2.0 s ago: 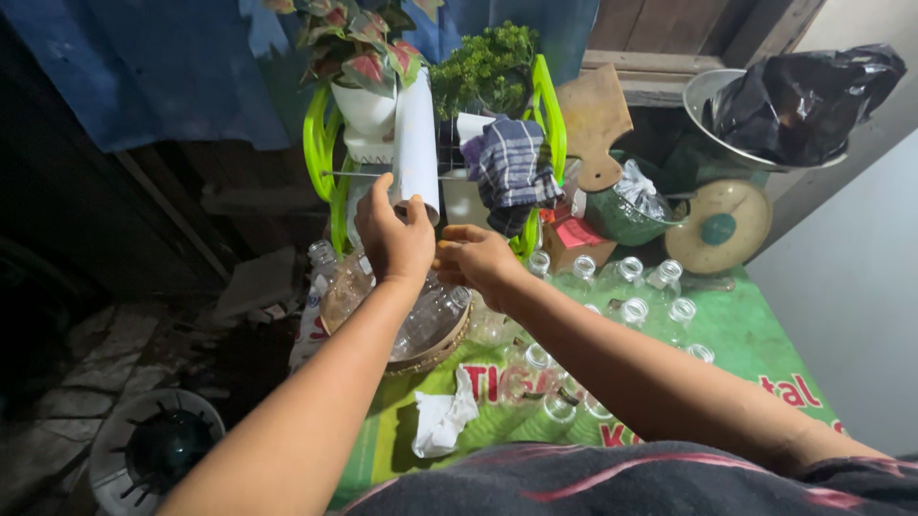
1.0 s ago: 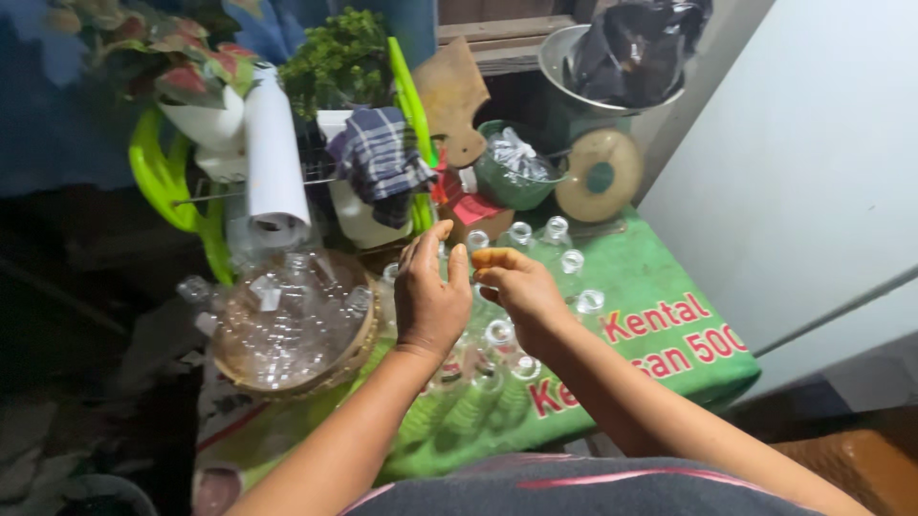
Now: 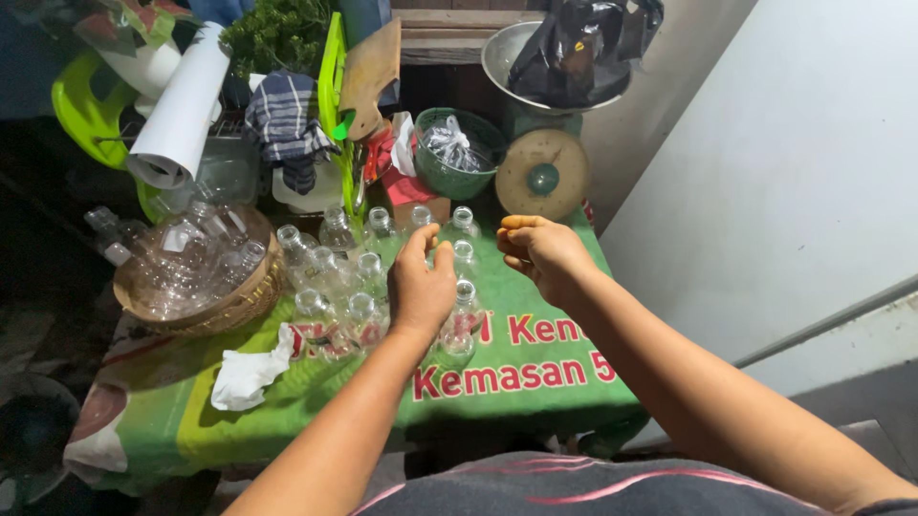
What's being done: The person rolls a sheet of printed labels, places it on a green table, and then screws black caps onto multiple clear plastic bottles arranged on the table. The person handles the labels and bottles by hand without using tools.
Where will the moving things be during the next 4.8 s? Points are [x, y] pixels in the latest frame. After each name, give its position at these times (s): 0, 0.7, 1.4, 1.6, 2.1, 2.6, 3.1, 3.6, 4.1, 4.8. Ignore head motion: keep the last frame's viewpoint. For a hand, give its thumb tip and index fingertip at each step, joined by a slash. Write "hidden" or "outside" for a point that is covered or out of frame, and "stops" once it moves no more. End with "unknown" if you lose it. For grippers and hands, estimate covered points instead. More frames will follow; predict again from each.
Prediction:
green plastic basket: [458, 158] [457, 149] [455, 151] [454, 153] [464, 141] [529, 124] [589, 221] [589, 275] [621, 213] [621, 213]
clear plastic bag of black caps: [456, 146] [456, 146] [456, 146] [456, 146] [467, 143] [534, 154] [573, 269] [559, 325] [561, 308] [565, 307]
left hand: [447, 242]/[435, 227] [440, 180]/[432, 173] [420, 168]/[412, 165] [413, 168]/[407, 165] [423, 161]/[415, 157] [486, 160]/[477, 149] [561, 299]/[544, 285] [540, 357]/[522, 348] [545, 342]/[527, 325] [561, 324]/[549, 308]
right hand: [513, 232]/[504, 222] [490, 164]/[486, 169] [475, 171]/[469, 175] [475, 178]/[469, 183] [486, 169]/[483, 172] [571, 195]/[564, 200] [623, 320]/[619, 321] [597, 370]/[593, 372] [569, 311]/[571, 301] [574, 304]/[574, 301]

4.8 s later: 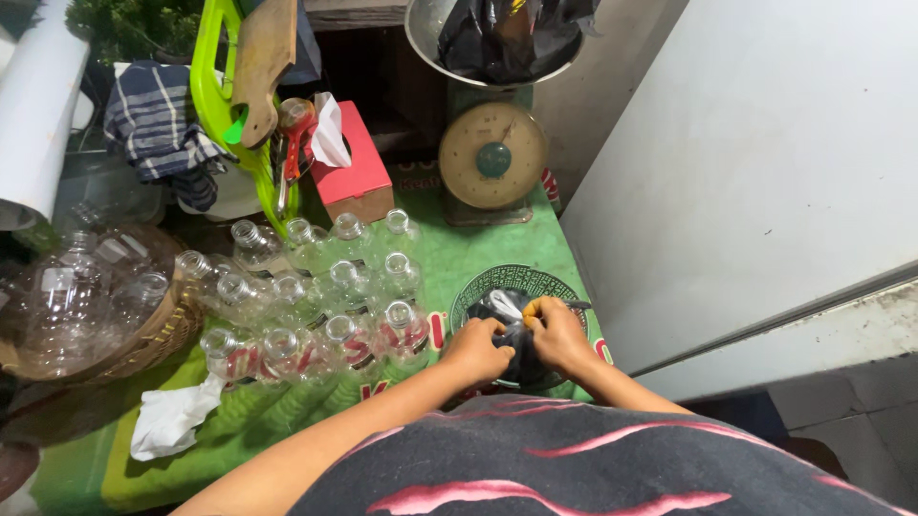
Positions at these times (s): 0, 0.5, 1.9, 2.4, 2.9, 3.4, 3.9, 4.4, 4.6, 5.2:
clear plastic bag of black caps: [515, 333] [528, 341] [534, 333] [535, 327] [531, 320] [528, 309] [521, 313] [519, 307] [511, 305] [499, 327]
left hand: [512, 351]/[500, 329] [517, 323]/[513, 307] [514, 305]/[514, 291] [526, 293]/[525, 277] [525, 284]/[518, 280] [517, 291]/[517, 287] [510, 286]/[506, 275] [495, 247]/[476, 255] [486, 212]/[480, 236] [522, 246]/[545, 208]
right hand: [529, 319]/[529, 315] [533, 287]/[528, 286] [557, 296]/[549, 294] [547, 289]/[537, 283] [560, 269]/[557, 269] [545, 272]/[545, 274] [578, 260]/[567, 267] [568, 268]/[562, 265] [571, 283]/[567, 281] [545, 277]/[530, 268]

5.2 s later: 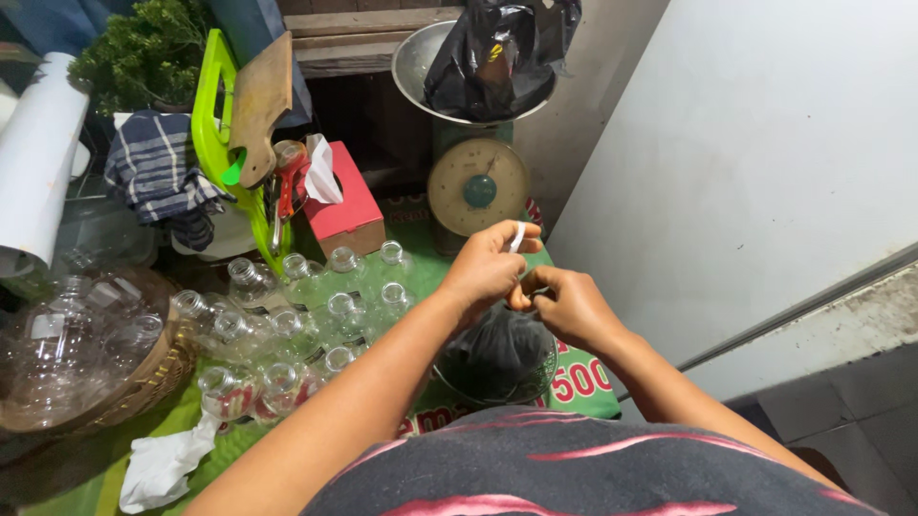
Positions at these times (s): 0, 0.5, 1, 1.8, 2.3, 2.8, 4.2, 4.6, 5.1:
clear plastic bag of black caps: [498, 348] [497, 329] [485, 341] [526, 355] [523, 349] [532, 354] [527, 408] stops
clear plastic bottle with label: [398, 350] [398, 350] [398, 350] [398, 350] [398, 350] [398, 350] [414, 395] [393, 404] [432, 396]
black bottle cap: hidden hidden hidden hidden hidden hidden [516, 326] [491, 336] [470, 316]
left hand: [517, 269]/[537, 233] [484, 298]/[476, 262] [449, 306]/[447, 303] [498, 382]/[489, 375] [472, 359]/[473, 348] [481, 383]/[495, 355] [402, 371]/[406, 361] [412, 346]/[402, 342] [401, 301]/[389, 287]
right hand: [539, 298]/[524, 290] [528, 363]/[538, 260] [518, 352]/[514, 312] [554, 412]/[560, 363] [539, 353]/[528, 302] [537, 350]/[528, 302] [512, 323]/[503, 304] [493, 325]/[485, 312] [482, 303]/[472, 303]

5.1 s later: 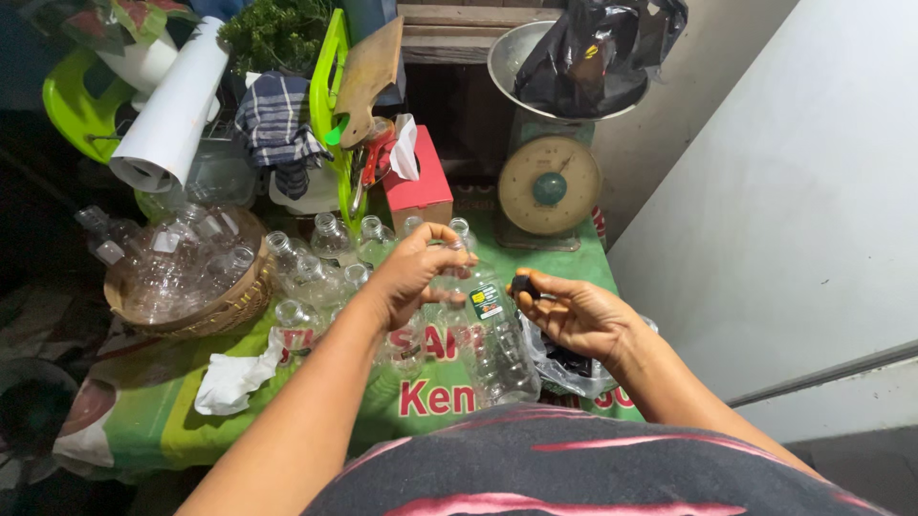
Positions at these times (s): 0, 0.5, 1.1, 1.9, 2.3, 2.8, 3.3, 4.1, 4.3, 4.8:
clear plastic bottle with label: [491, 333] [510, 319] [528, 301] [537, 303] [534, 302] [538, 305] [536, 300] [521, 293] [512, 293] [493, 314]
black bottle cap: [525, 287] [545, 255] [542, 196] [547, 191] [547, 192] [548, 196] [549, 188] [535, 183] [533, 197] [520, 252]
left hand: [466, 257]/[455, 245] [529, 298]/[498, 272] [539, 272]/[542, 265] [558, 277]/[547, 260] [556, 274]/[543, 260] [560, 278]/[544, 257] [558, 276]/[544, 254] [552, 279]/[535, 239] [545, 306]/[511, 242] [515, 348]/[492, 273]
right hand: [539, 275]/[528, 275] [565, 231]/[542, 249] [565, 186]/[545, 193] [572, 176]/[542, 196] [570, 182]/[545, 180] [561, 178]/[541, 190] [565, 177]/[544, 187] [549, 172]/[527, 167] [529, 211]/[522, 189] [527, 276]/[497, 246]

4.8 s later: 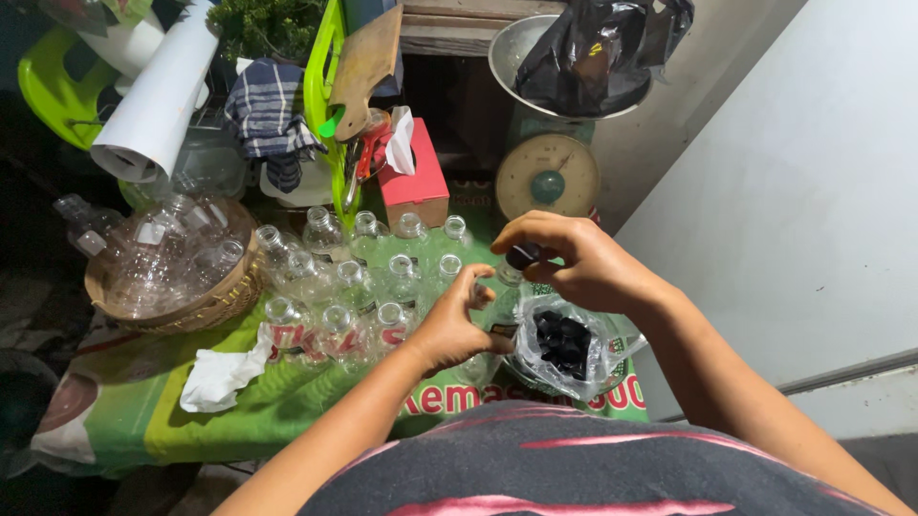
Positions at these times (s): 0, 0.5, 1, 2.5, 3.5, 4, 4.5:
clear plastic bag of black caps: [567, 344] [567, 344] [567, 344] [567, 344] [536, 332] [562, 334] [567, 344]
clear plastic bottle with label: [492, 315] [493, 321] [471, 323] [441, 332] stops
black bottle cap: [522, 255] [513, 269] [479, 290] [448, 309] [441, 298] stops
left hand: [512, 350]/[491, 273] [510, 356]/[477, 278] [414, 323]/[415, 285] [399, 359]/[402, 322] [415, 344]/[417, 316] [440, 350]/[440, 324] [447, 327]/[443, 308]
right hand: [529, 280]/[499, 248] [508, 295]/[492, 263] [477, 305]/[462, 285] [443, 319]/[430, 298] [563, 322]/[556, 317] [551, 365]/[547, 339] [570, 349]/[567, 341]

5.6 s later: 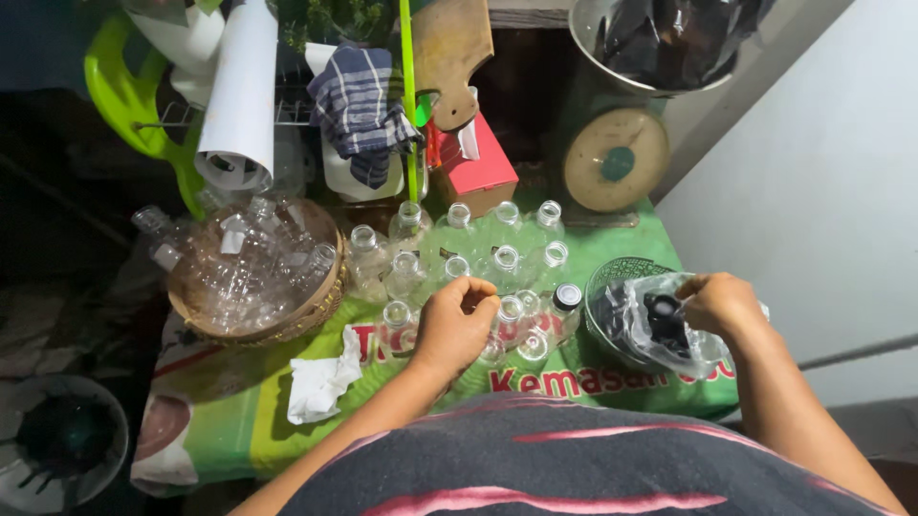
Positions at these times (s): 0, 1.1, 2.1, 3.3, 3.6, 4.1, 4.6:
clear plastic bag of black caps: [667, 322] [677, 322] [677, 322] [660, 315] [667, 326] [680, 321] [684, 334]
black bottle cap: [664, 307] [542, 287] [519, 298] [493, 302] stops
left hand: [495, 299]/[493, 294] [464, 321]/[462, 307] [476, 349]/[476, 322] [550, 303]/[528, 247] [614, 322]/[597, 262] [652, 361]/[641, 306] [657, 351]/[646, 298]
right hand: [694, 315]/[685, 296] [537, 280]/[517, 266] [506, 323]/[501, 293] [675, 292]/[687, 267] [698, 314]/[703, 290] [650, 345]/[642, 333] [666, 314]/[668, 305]

